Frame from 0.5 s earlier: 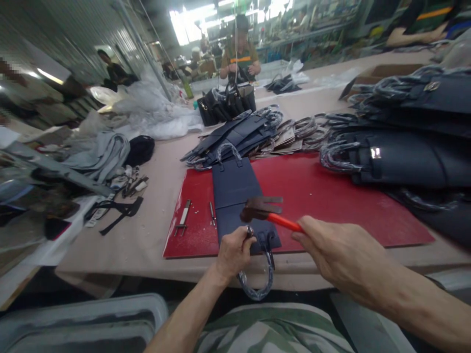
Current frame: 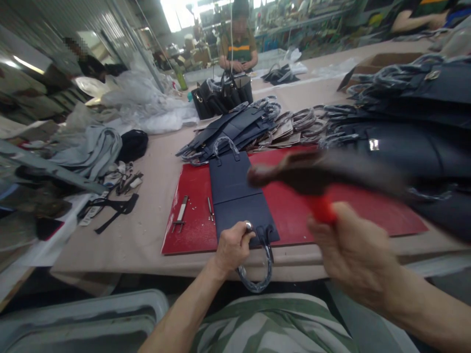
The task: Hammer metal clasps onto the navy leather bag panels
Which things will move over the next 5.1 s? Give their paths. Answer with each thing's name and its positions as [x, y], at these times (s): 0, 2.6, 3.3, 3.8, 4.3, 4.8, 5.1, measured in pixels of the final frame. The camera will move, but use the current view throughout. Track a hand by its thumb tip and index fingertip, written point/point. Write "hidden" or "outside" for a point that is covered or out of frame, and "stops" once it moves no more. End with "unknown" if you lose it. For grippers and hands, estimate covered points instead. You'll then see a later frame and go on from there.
dark flat metal punch: [248, 229] hidden hidden [196, 209] [192, 211] stops

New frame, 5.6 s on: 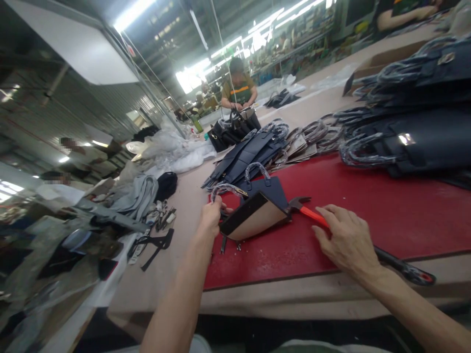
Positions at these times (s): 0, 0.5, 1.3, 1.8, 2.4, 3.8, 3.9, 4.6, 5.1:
claw hammer with orange and black handle: [341, 232] [340, 220] [344, 224] [347, 227] [343, 222] [353, 227] [353, 228] [387, 255] [367, 262]
navy leather bag panel with handles: [258, 208] [255, 205] [258, 209] [267, 225] [269, 217] [275, 219] stops
thin silver round punch: [234, 234] [234, 234] [234, 234] [234, 234] [234, 234] [273, 247] [272, 247] [285, 258] [289, 252]
left hand: [193, 195]/[197, 208] [202, 196]/[204, 204] [213, 231]/[216, 235] [249, 298]/[254, 292] [259, 284]/[263, 273] [250, 248]/[248, 247] [249, 250]/[249, 250] [257, 263]/[262, 262] [258, 261]/[263, 262]
right hand: [290, 226]/[291, 212] [304, 221]/[305, 220] [302, 221]/[305, 219] [300, 223]/[304, 220] [305, 219]/[309, 217] [305, 219]/[310, 219] [305, 220]/[310, 219] [316, 239]/[321, 246] [308, 262]/[322, 275]

